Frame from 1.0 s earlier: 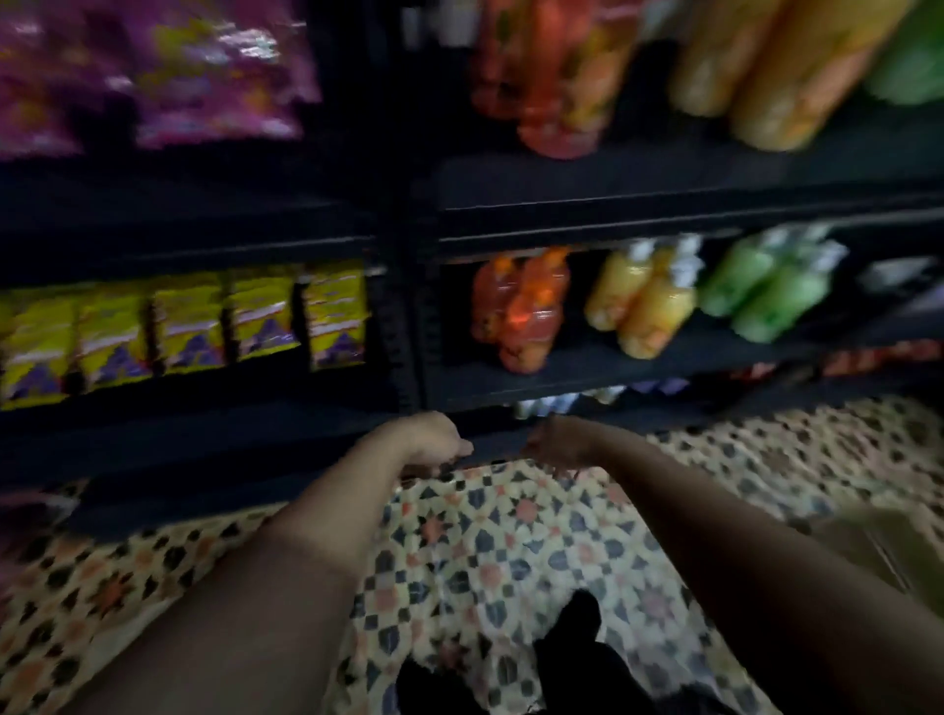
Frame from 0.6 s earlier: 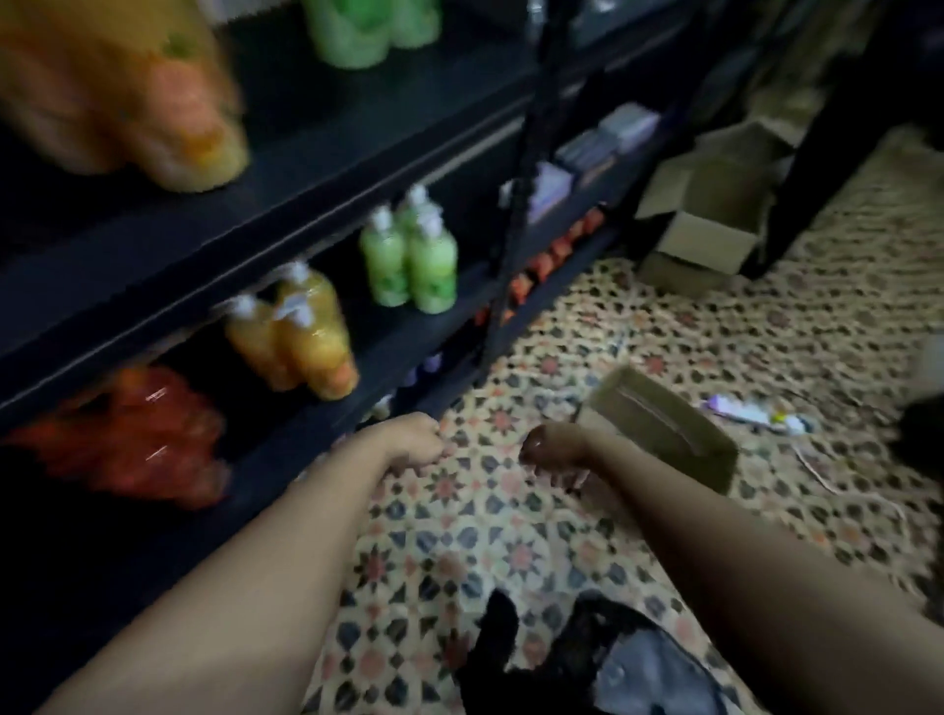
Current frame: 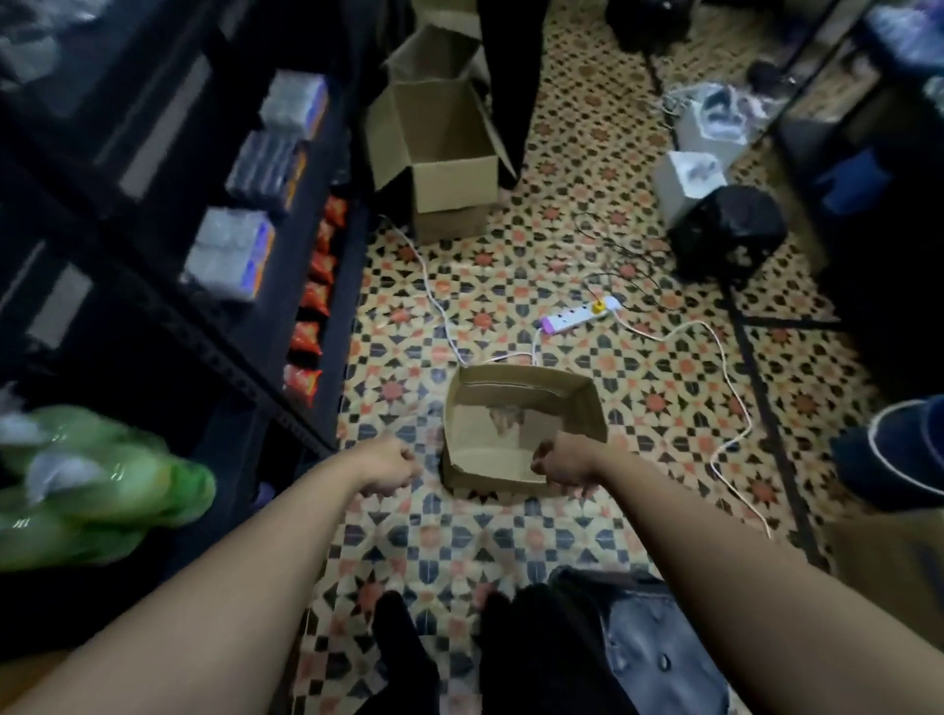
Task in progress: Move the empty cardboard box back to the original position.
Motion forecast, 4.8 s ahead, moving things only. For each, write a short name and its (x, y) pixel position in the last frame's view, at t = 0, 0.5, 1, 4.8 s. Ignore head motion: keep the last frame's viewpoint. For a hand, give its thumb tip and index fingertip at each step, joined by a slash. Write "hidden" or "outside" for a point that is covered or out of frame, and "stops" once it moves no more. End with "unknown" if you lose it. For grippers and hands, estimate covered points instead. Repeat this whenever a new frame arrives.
small open cardboard box: (521, 427) (521, 427) (522, 420) outside
left hand: (421, 461)/(412, 477) (494, 400)/(487, 410) (466, 414)/(438, 388) outside
right hand: (543, 464)/(549, 470) (594, 420)/(596, 427) (581, 421)/(589, 388) outside

